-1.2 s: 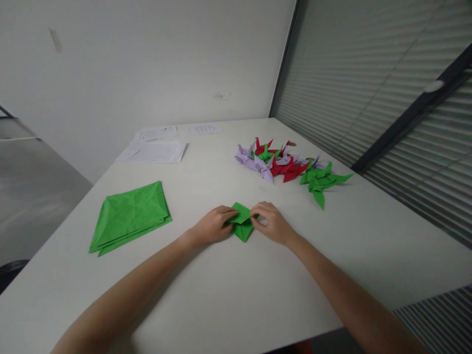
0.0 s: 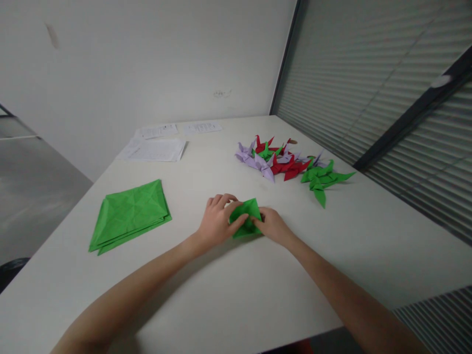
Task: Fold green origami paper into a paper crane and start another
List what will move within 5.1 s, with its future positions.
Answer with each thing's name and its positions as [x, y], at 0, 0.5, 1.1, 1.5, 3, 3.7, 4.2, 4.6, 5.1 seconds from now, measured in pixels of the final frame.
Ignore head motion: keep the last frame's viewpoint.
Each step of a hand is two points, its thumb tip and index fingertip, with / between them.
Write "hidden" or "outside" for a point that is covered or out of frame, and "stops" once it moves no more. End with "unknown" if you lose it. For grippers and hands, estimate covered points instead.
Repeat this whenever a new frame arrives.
folded green origami paper: [246, 218] [246, 213] [243, 209] [238, 208] [237, 209] [238, 209] [238, 210] [240, 211] [243, 216]
left hand: [246, 216]/[243, 205] [250, 235]/[248, 228] [234, 221]/[237, 225] [238, 231]/[234, 223] [234, 222]/[236, 222] [234, 218]/[242, 212] [234, 219]/[242, 209] [236, 217]/[241, 204] [237, 221]/[239, 214]
right hand: [251, 218]/[249, 220] [250, 217]/[252, 220] [256, 218]/[247, 215] [247, 226]/[241, 222] [253, 211]/[251, 206] [257, 212]/[254, 214] [247, 216]/[249, 208] [245, 222]/[249, 214] [249, 217]/[241, 207]

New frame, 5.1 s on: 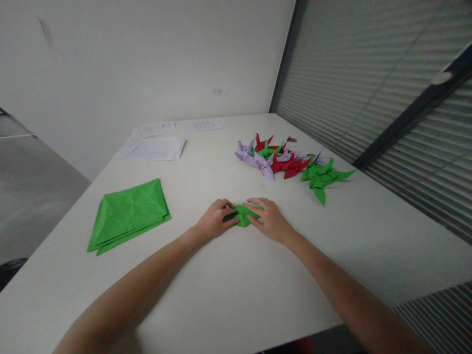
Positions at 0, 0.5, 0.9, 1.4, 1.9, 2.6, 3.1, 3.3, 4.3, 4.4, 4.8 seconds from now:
folded green origami paper: [243, 214] [251, 211] [253, 210] [253, 210] [253, 211] [252, 210] [248, 212] [246, 211] [249, 218] [247, 218] [243, 220]
left hand: [238, 220]/[239, 213] [234, 217]/[236, 217] [233, 225]/[243, 219] [235, 229]/[244, 223] [233, 230]/[242, 223] [237, 230]/[245, 220] [240, 226]/[245, 217] [242, 225]/[245, 213] [243, 226]/[248, 217] [243, 228]/[249, 218] [236, 217]/[242, 215]
right hand: [249, 215]/[242, 206] [259, 211]/[251, 207] [260, 209]/[252, 205] [254, 212]/[252, 201] [255, 211]/[252, 200] [253, 212]/[252, 201] [250, 224]/[243, 212] [248, 220]/[241, 213] [254, 214]/[249, 215] [254, 216]/[247, 220] [250, 225]/[249, 228]

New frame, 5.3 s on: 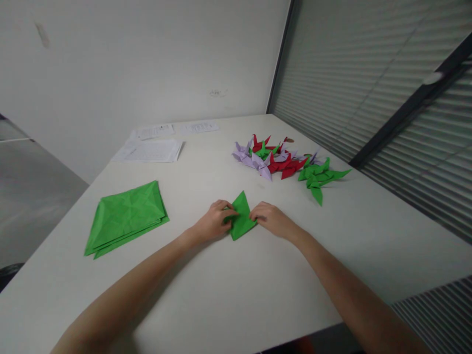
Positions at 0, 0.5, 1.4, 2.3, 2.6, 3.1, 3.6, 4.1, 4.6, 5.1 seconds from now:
folded green origami paper: [241, 217] [239, 213] [242, 219] [241, 230] [246, 213] [248, 219] [249, 220] [248, 219] [241, 224] [242, 235]
left hand: [229, 221]/[239, 216] [232, 232]/[241, 218] [235, 223]/[239, 222] [232, 221]/[239, 208] [252, 234]/[245, 223] [243, 237]/[242, 238] [242, 237]/[241, 237] [242, 240]/[240, 234] [231, 218]/[237, 204] [237, 222]/[238, 226]
right hand: [257, 218]/[252, 224] [249, 223]/[247, 224] [247, 225]/[241, 216] [244, 222]/[243, 222] [250, 217]/[246, 210] [254, 208]/[258, 212] [257, 211]/[259, 209] [255, 211]/[259, 210] [250, 212]/[253, 211] [248, 213]/[249, 215]

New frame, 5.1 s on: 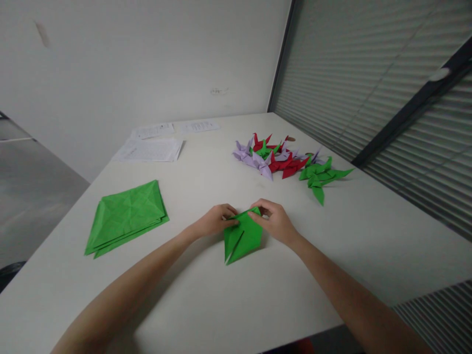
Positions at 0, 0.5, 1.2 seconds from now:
folded green origami paper: [243, 235] [239, 224] [236, 230]
left hand: [238, 222]/[239, 226] [228, 213]/[235, 212] [226, 219]/[228, 220]

